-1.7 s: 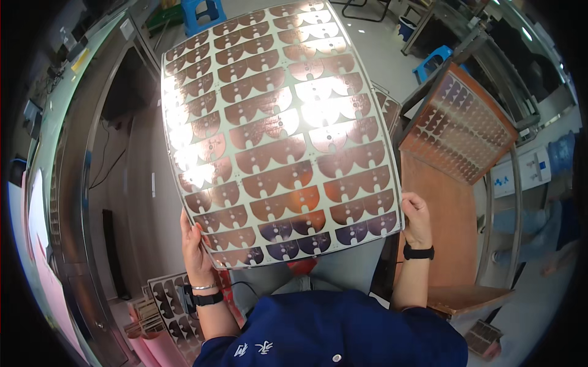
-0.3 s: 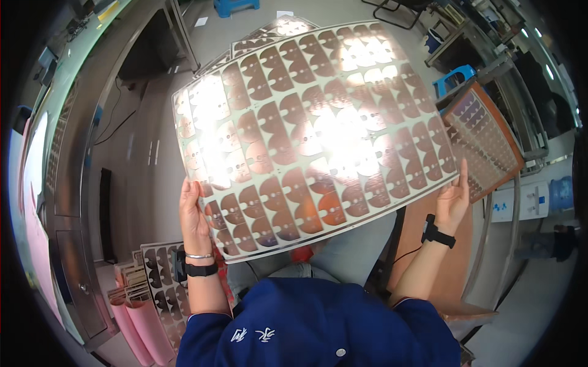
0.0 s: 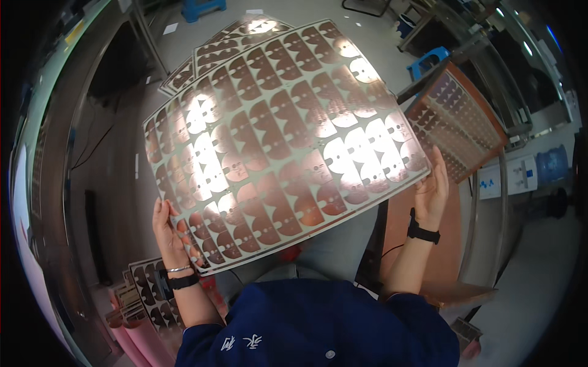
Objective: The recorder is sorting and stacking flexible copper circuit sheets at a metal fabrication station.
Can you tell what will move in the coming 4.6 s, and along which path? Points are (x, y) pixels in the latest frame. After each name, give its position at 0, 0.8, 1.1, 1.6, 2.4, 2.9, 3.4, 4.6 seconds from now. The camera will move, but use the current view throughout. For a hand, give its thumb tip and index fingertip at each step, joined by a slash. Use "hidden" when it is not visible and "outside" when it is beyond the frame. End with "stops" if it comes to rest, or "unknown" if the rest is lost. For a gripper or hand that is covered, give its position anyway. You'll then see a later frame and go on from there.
copper-patterned flexible circuit sheet: (283, 142) (275, 149) (274, 148) (251, 59) (265, 156) (274, 114) (269, 145) (265, 138)
left hand: (165, 201)/(168, 202) (145, 205)/(153, 208) (140, 208)/(147, 204) (103, 209)/(100, 197) (136, 173)/(149, 154) (210, 176)/(211, 158) (197, 184)/(201, 170) (188, 173)/(187, 155)
right hand: (439, 165)/(433, 147) (413, 178)/(403, 172) (409, 178)/(403, 177) (444, 132)/(443, 120) (409, 145)/(399, 141) (389, 171)/(383, 159) (388, 184)/(382, 178) (392, 170)/(385, 163)

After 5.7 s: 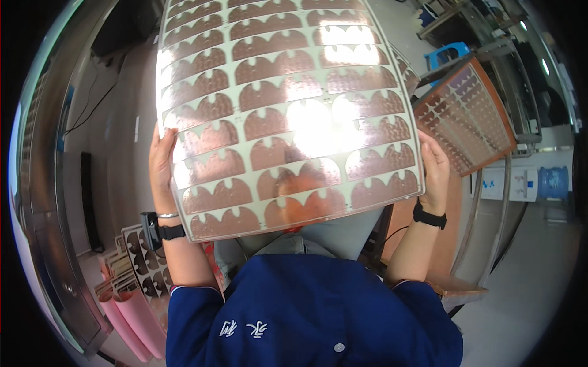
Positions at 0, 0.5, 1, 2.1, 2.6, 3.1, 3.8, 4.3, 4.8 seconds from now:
copper-patterned flexible circuit sheet: (285, 96) (295, 102) (319, 75) (368, 93) (318, 97) (338, 39) (337, 47) (328, 52) (319, 61)
left hand: (168, 130)/(171, 116) (166, 134)/(173, 119) (136, 128)/(171, 93) (180, 152)/(208, 122) (197, 141)/(206, 121) (295, 153)/(292, 119) (234, 157)/(242, 135) (214, 158)/(225, 137) (212, 122)/(222, 102)
right hand: (424, 142)/(413, 132) (432, 150)/(412, 139) (431, 127)/(424, 108) (425, 160)/(404, 139) (466, 140)/(450, 126) (444, 138)/(434, 122) (449, 157)/(438, 146) (451, 162)/(439, 148) (454, 136)/(433, 120)

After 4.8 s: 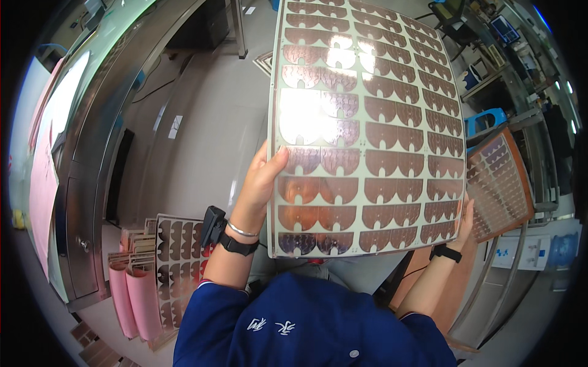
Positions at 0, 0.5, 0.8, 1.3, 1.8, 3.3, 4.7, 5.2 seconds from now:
copper-patterned flexible circuit sheet: (377, 119) (373, 129) (367, 131) (371, 137) (376, 138) (369, 130) (393, 160) (393, 165)
left hand: (286, 149)/(294, 134) (285, 134)/(295, 122) (273, 134)/(283, 122) (255, 138)/(267, 131) (257, 140)/(272, 132) (221, 147)/(225, 135) (263, 131)/(257, 105) (279, 150)/(283, 127)
right hand: (473, 199)/(457, 183) (477, 193)/(458, 173) (480, 193)/(461, 172) (483, 195)/(464, 171) (480, 193)/(460, 172) (482, 211)/(485, 195) (483, 200)/(478, 185) (471, 216)/(465, 199)

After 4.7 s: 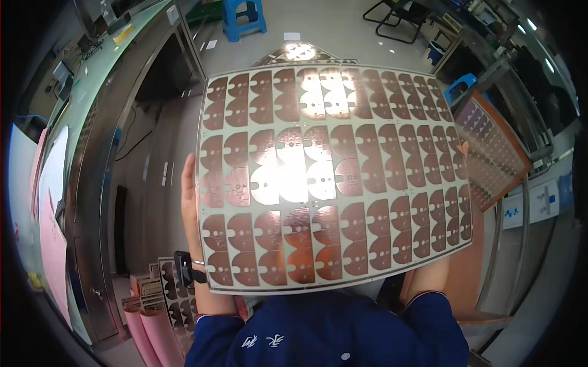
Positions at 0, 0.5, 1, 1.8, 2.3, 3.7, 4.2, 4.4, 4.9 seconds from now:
copper-patterned flexible circuit sheet: (331, 170) (341, 168) (340, 179) (345, 178) (343, 176) (352, 165) (342, 160) (341, 154) (359, 156)
left hand: (202, 179)/(195, 156) (220, 192)/(224, 168) (226, 236)/(218, 201) (237, 221)/(225, 195) (234, 221)/(218, 197) (210, 230)/(200, 210) (210, 232)/(197, 210) (211, 235)/(195, 210) (223, 214)/(222, 194)
right hand: (457, 176)/(447, 161) (449, 195)/(437, 180) (466, 232)/(460, 216) (457, 230)/(458, 216) (456, 230)/(457, 215) (452, 235)/(451, 215) (452, 238)/(451, 226) (452, 238)/(450, 227) (466, 240)/(456, 206)

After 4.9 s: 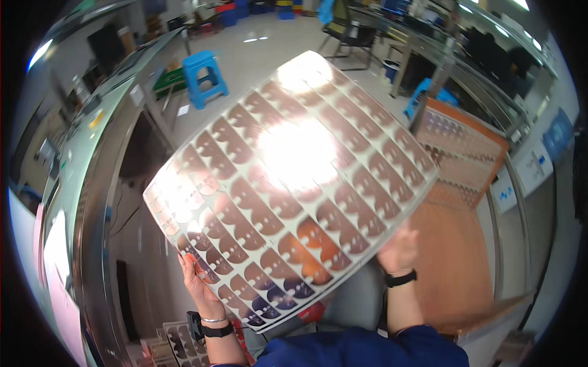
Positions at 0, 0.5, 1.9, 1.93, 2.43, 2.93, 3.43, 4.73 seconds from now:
copper-patterned flexible circuit sheet: (289, 188) (435, 175) (450, 155) stops
copper-patterned flexible circuit sheet: hidden (299, 202) (307, 189) (306, 188) (296, 196) (295, 207) (295, 211) (317, 199)
left hand: (188, 258)/(186, 243) (266, 243)/(269, 224) (255, 247)/(261, 241) (255, 247)/(261, 242) (222, 248)/(224, 241) (241, 259)/(239, 248) stops
right hand: (420, 231)/(398, 202) (464, 233)/(466, 215) (407, 166)/(426, 155) (407, 166)/(426, 155) (405, 188)/(403, 185) (396, 213)/(393, 219) (404, 216)/(399, 222) (434, 207)/(420, 195)

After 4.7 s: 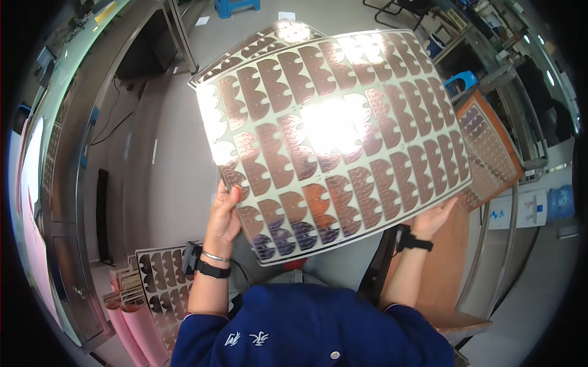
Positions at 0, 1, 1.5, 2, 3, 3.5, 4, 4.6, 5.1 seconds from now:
copper-patterned flexible circuit sheet: (340, 138) (338, 164) (341, 166) (334, 159) (326, 142) (323, 156) (319, 152) (331, 142) (321, 142)
left hand: (238, 188)/(236, 168) (200, 183)/(202, 175) (191, 183)/(194, 175) (185, 184)/(187, 175) (177, 176)/(179, 163) (184, 131)/(172, 110) (216, 157)/(228, 146) (280, 206)/(286, 210) (244, 194)/(256, 193)
right hand: (451, 194)/(442, 176) (451, 190)/(443, 178) (446, 191)/(439, 177) (443, 201)/(440, 183) (454, 183)/(453, 174) (462, 166)/(458, 159) (432, 177)/(424, 176) (433, 201)/(427, 192) (416, 187)/(408, 183)

